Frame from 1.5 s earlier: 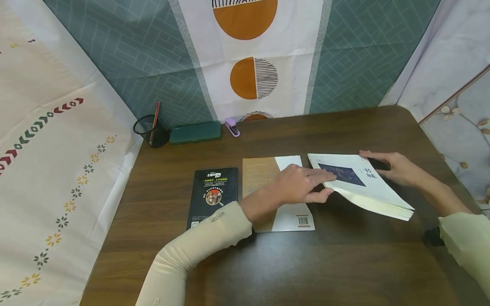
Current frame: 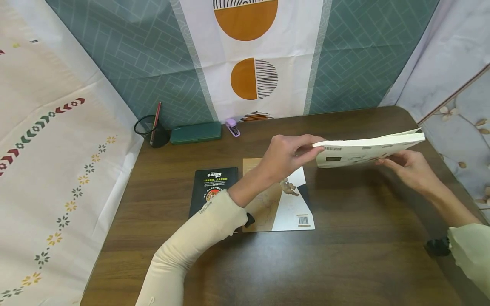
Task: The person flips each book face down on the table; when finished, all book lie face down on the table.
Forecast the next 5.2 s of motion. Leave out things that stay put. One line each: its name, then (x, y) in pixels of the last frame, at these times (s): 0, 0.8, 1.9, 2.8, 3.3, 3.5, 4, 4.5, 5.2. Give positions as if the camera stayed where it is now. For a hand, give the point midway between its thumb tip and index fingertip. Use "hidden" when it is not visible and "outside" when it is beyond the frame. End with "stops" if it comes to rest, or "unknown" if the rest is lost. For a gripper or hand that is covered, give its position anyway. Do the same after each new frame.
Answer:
white and pale green book: (366, 150) (353, 142) (340, 163) (343, 176) (343, 180) (342, 181) stops
left hand: (323, 148) (306, 151) (305, 198) (331, 223) (338, 225) (340, 225) (346, 231) (344, 234) (304, 187)
right hand: (378, 160) (392, 144) (373, 123) (351, 128) (344, 132) (342, 133) (337, 137) (336, 137) (364, 165)

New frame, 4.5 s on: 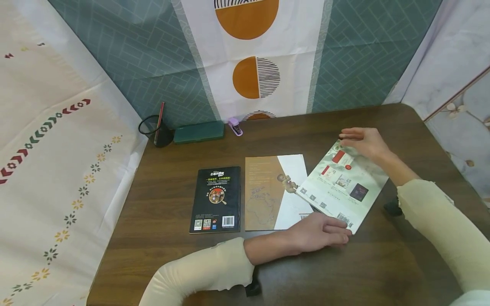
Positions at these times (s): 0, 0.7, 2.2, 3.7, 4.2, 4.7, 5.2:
white and pale green book: (344, 184) (345, 184) (345, 186) (354, 186) stops
left hand: (347, 233) (306, 186) (311, 197) (326, 216) stops
right hand: (340, 136) (368, 164) (375, 171) (368, 162) stops

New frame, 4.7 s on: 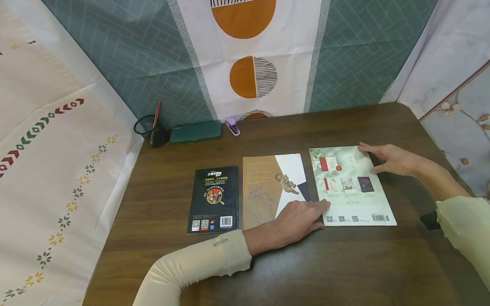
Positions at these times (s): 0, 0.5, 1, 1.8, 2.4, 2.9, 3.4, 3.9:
left hand: (326, 216) (326, 216) (325, 216) (246, 185) (221, 189) unknown
right hand: (363, 161) (362, 161) (362, 160) (338, 168) (338, 177) (336, 184) (330, 184) (328, 184)

